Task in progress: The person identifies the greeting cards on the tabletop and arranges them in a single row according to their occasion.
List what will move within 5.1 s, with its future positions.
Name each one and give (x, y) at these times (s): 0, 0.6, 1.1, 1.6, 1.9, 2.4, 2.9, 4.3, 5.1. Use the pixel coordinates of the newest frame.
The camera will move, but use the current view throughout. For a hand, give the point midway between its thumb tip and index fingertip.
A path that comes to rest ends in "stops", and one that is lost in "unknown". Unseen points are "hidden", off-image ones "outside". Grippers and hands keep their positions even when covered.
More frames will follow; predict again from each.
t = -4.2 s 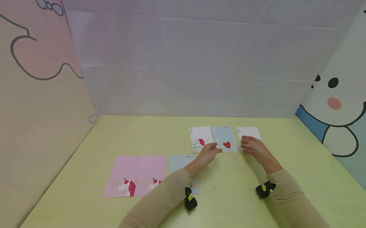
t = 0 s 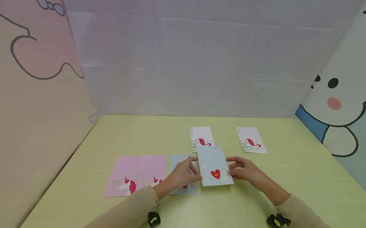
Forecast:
left hand: (200, 169) (198, 173) (199, 174) (199, 174) (198, 173) (198, 173) (195, 148) (190, 139) (191, 140)
right hand: (226, 166) (224, 170) (223, 172) (224, 172) (223, 172) (224, 171) (229, 149) (222, 136) (219, 137)

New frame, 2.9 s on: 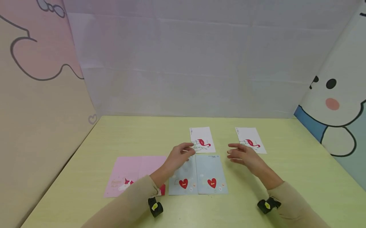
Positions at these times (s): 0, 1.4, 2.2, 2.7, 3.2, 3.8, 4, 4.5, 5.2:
white flamingo greeting card: (202, 139) (202, 139) (200, 139) (204, 140) (212, 140) (221, 145) (225, 147) (233, 153) (243, 163)
left hand: (194, 149) (190, 140) (191, 140) (195, 141) (202, 142) (210, 146) (213, 148) (221, 155) (230, 166)
right hand: (229, 149) (221, 137) (218, 138) (218, 140) (224, 142) (232, 146) (236, 148) (244, 152) (254, 160)

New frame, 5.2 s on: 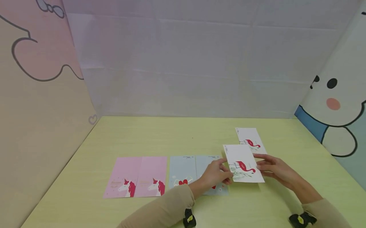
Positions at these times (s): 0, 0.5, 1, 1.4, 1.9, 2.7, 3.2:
white flamingo greeting card: (243, 163) (245, 169) (245, 173) stops
left hand: (230, 166) (232, 170) (232, 175) (231, 176) (231, 177) (232, 174) (240, 149)
right hand: (254, 160) (256, 166) (255, 170) (254, 172) (253, 173) (254, 170) (266, 150)

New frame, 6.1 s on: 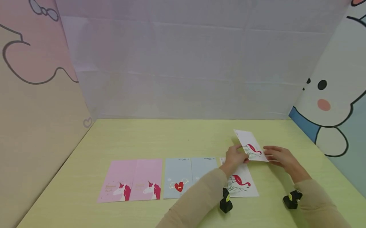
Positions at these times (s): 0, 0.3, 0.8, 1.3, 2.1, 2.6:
white flamingo greeting card: hidden (256, 150) (265, 161) (268, 170) (267, 173) (267, 175)

